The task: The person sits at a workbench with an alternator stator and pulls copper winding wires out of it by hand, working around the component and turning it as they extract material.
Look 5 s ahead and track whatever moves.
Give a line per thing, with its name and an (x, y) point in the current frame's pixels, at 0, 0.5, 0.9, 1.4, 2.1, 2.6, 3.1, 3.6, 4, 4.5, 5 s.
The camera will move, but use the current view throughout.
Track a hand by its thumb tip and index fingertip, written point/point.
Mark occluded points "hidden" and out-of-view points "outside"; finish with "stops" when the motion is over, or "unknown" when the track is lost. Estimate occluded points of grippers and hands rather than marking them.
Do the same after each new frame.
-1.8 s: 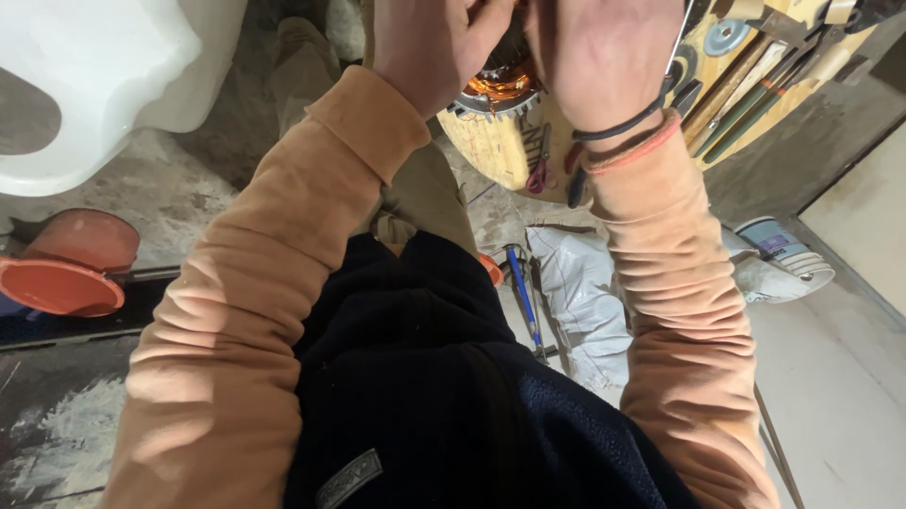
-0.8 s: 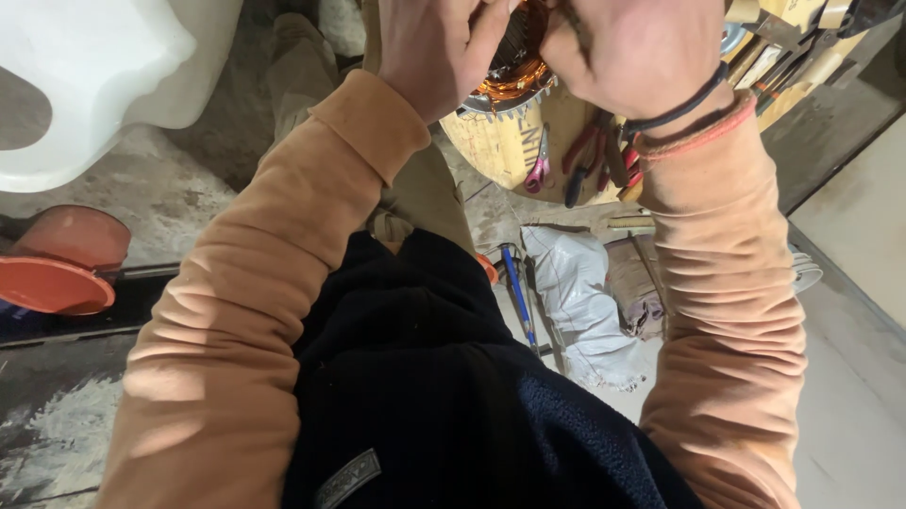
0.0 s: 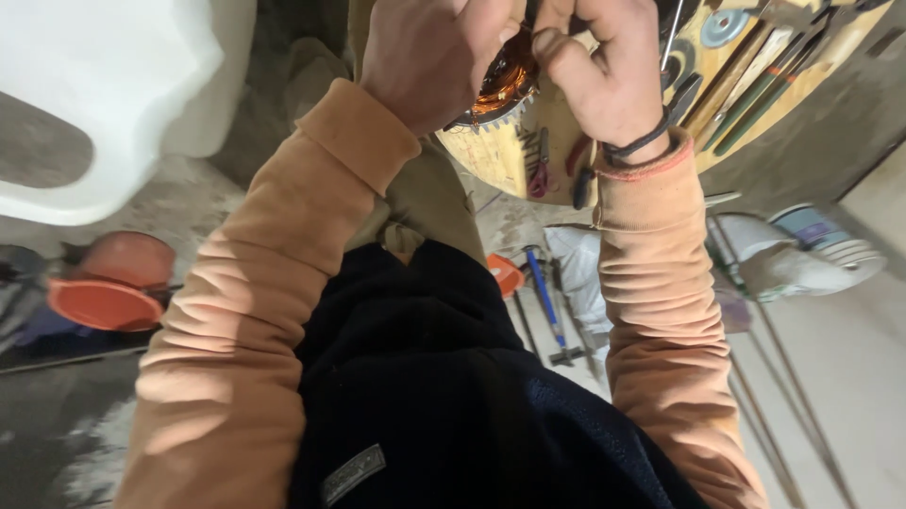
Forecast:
thin copper wire strand: (525, 27) (519, 44) (552, 76) (570, 79) (571, 74) (586, 76) (581, 93) (628, 101) (580, 100) (632, 137) (621, 138)
left hand: (505, 21)/(496, 19) (512, 23)/(533, 6) (545, 77)/(552, 72) (548, 77)/(546, 70) (570, 57)/(564, 52) (580, 59)/(574, 54) (575, 51)/(574, 47) (567, 34)/(572, 35) (550, 26)/(564, 35) (590, 107)/(602, 94) (647, 134)/(666, 100)
right hand: (555, 38)/(553, 45) (523, 88)/(523, 67) (552, 85)/(550, 74) (583, 87)/(583, 83) (588, 100)/(590, 98) (607, 105)/(600, 107) (604, 125)/(597, 126) (685, 175)/(656, 168) (592, 146)/(593, 168) (632, 141)/(642, 144) (637, 158)/(643, 164)

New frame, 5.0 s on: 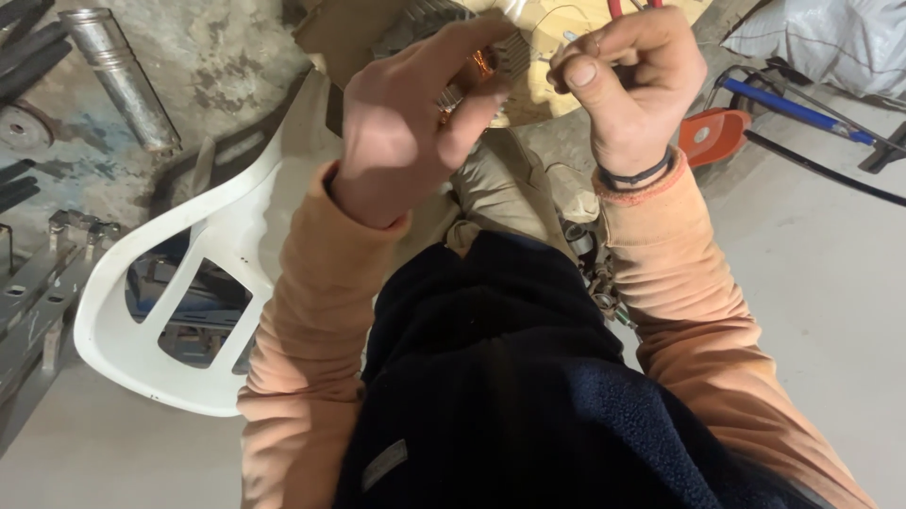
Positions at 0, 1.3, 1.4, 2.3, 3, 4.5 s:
thin copper wire strand: (546, 61) (594, 79) (589, 92) (526, 128) (430, 196) (367, 200)
left hand: (504, 89)/(496, 38) (549, 85)/(556, 75) (551, 92)/(562, 86) (407, 103)/(414, 107) (387, 218)/(379, 212) (385, 220)/(377, 214)
right hand: (578, 64)/(608, 48) (602, 89)/(617, 81) (606, 92)/(623, 81) (626, 163)/(619, 150) (483, 206)/(484, 208) (347, 187)/(370, 179)

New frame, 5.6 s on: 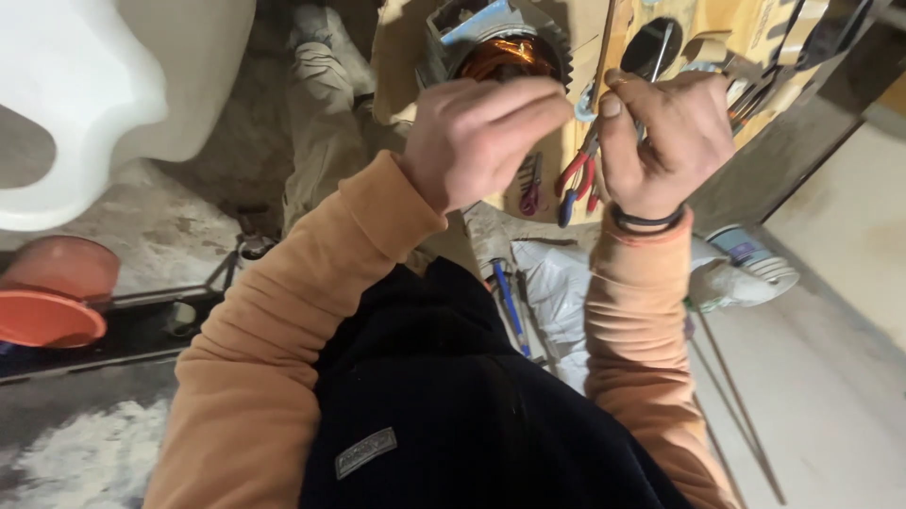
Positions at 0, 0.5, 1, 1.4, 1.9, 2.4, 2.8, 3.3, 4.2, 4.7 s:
thin copper wire strand: (590, 96) (582, 81) (527, 64) (522, 67) (517, 86) (515, 78) (492, 111) (495, 122) (487, 120) (508, 139)
left hand: (544, 121)/(563, 110) (538, 103)/(560, 87) (516, 88)/(516, 83) (513, 87)/(514, 73) (512, 87)/(515, 77) (500, 87)/(507, 72) (481, 129)/(488, 103) (480, 128)/(487, 107) (475, 125)/(479, 115) (484, 135)/(486, 111)
right hand: (615, 89)/(628, 72) (606, 82)/(614, 45) (540, 111)/(538, 73) (532, 95)/(540, 71) (525, 102)/(519, 89) (560, 107)/(568, 68) (502, 124)/(504, 84) (502, 135)/(505, 123) (504, 137)/(501, 116) (528, 169)/(538, 157)

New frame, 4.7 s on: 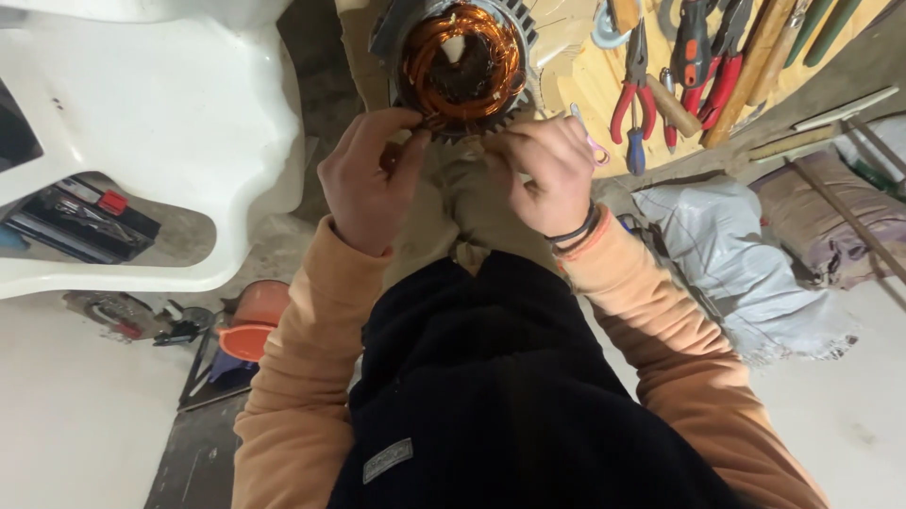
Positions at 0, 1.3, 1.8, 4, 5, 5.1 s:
finned metal stator with copper windings: (460, 62) (435, 86) (431, 87) outside outside outside
left hand: (428, 138)/(415, 117) (421, 128)/(407, 124) (428, 126)/(370, 85) outside outside outside
right hand: (497, 153)/(498, 139) (441, 79)/(422, 61) (436, 75)/(415, 59) outside outside outside

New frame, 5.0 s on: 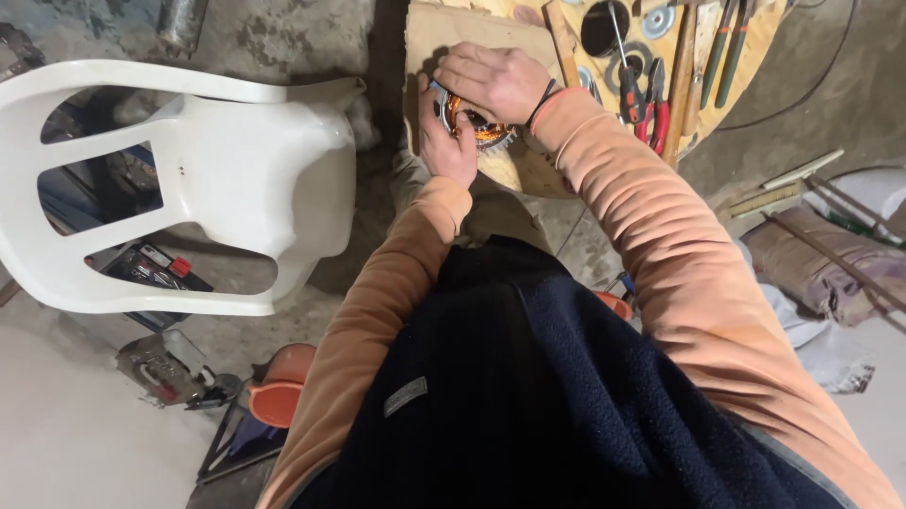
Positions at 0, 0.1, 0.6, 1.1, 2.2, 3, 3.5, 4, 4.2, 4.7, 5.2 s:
finned metal stator with copper windings: (474, 110) (473, 108) (485, 106) (485, 106) (485, 106) (485, 106) (485, 106) (488, 103) (487, 104) stops
left hand: (462, 113)/(428, 85) (462, 114)/(425, 86) (460, 124)/(459, 112) (475, 128)/(488, 110) (469, 128)/(474, 120) (499, 128)/(515, 107) (480, 79)/(483, 55) (493, 62)/(501, 54) (503, 66)/(513, 51) (516, 76)/(525, 71) (518, 72)/(530, 66)
right hand: (461, 98)/(437, 68) (461, 100)/(437, 67) (553, 117)/(558, 101) (537, 132)/(542, 111) (528, 133)/(535, 126) (506, 144)/(523, 129) (511, 148)/(524, 130) unknown

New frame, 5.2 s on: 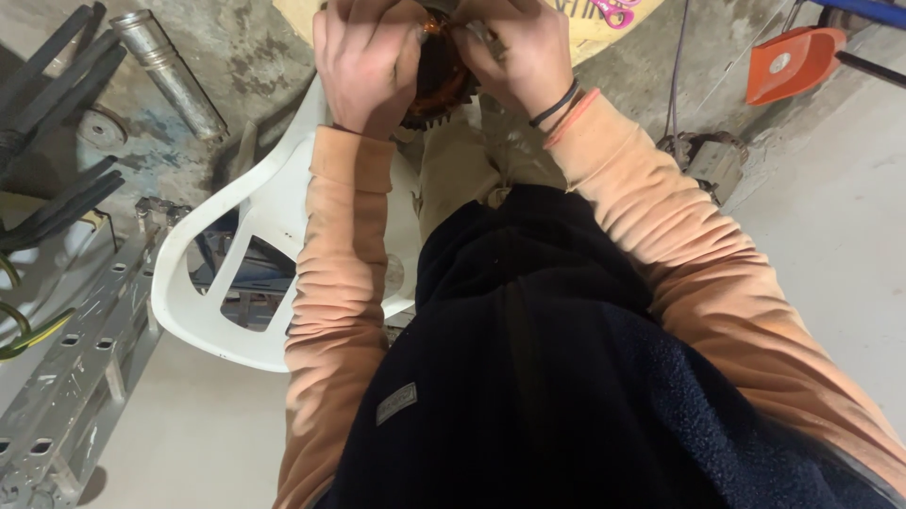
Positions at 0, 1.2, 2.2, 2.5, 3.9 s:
left hand: (412, 29)/(419, 13) (415, 53)/(422, 33) (407, 48)/(423, 27) (400, 94)/(401, 84) (435, 110)/(429, 94)
right hand: (468, 30)/(464, 15) (497, 49)/(489, 27) (501, 65)/(498, 45) (493, 104)/(486, 84) (472, 124)/(461, 105)

